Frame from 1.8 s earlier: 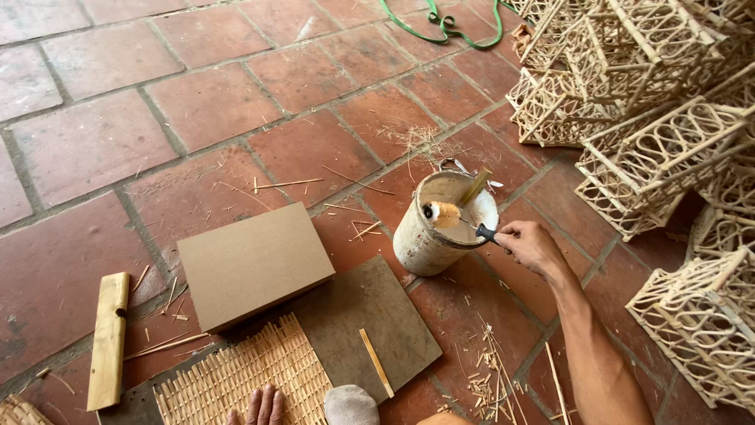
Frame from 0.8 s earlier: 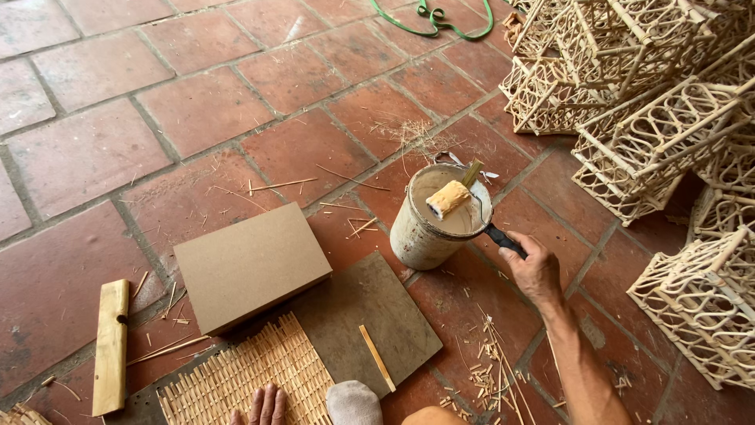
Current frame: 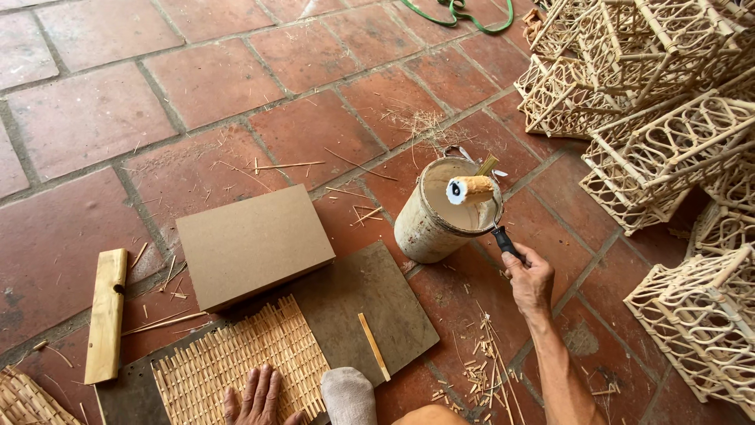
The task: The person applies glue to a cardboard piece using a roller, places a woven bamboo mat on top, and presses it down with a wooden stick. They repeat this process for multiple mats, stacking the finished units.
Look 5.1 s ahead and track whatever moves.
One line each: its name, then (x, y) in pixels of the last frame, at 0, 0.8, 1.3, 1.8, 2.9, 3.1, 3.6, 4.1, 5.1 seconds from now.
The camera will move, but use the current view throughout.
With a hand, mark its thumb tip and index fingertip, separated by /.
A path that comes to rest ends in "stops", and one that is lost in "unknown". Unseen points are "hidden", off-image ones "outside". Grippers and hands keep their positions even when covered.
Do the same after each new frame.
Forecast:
small glue roller with black handle: (474, 191) (475, 175) (489, 124) (272, 205) (279, 214) (223, 222) (294, 207) (254, 246) (326, 235)
right hand: (505, 254)/(508, 243) (520, 242)/(531, 224) (540, 206)/(548, 197) (348, 221)/(341, 209) (323, 187)/(324, 179) (278, 188)/(279, 180) (338, 188)/(337, 179) (284, 292)/(293, 294) (356, 272)/(361, 268)

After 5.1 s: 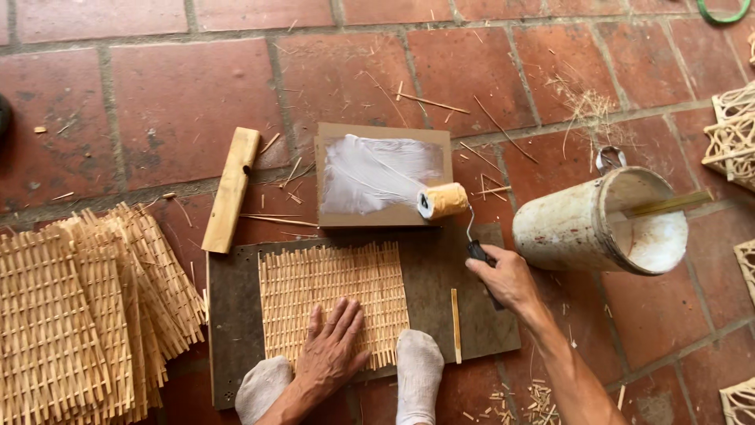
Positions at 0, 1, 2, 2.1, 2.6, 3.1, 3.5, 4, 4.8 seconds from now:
small glue roller with black handle: (447, 202) (375, 198) (467, 195) (443, 198) (414, 208) (389, 175) (395, 171) (380, 146) (409, 125)
right hand: (467, 255)/(469, 251) (446, 197)/(438, 181) (523, 196)/(524, 178) (496, 197)/(494, 176) (471, 204)/(469, 186) (446, 174)/(445, 160) (454, 166)/(451, 152) (436, 144)/(437, 132) (462, 125)/(465, 112)

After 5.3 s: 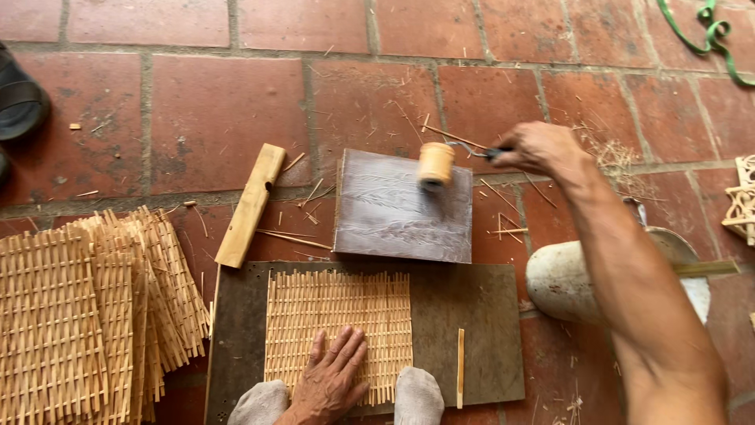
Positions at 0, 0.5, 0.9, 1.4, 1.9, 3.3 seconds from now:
small glue roller with black handle: (439, 163) (468, 177) (470, 222) (464, 267) (442, 156) (364, 254)
left hand: (374, 384)/(366, 337) (372, 381)/(365, 334) (371, 382)/(364, 335) (374, 381)/(367, 336) (377, 376)/(371, 331) (373, 367)/(372, 327)
right hand: (492, 171)/(494, 154) (484, 243)/(482, 240) (470, 286)/(470, 278) (463, 335)/(467, 323) (437, 221)/(440, 224) (378, 336)/(385, 318)

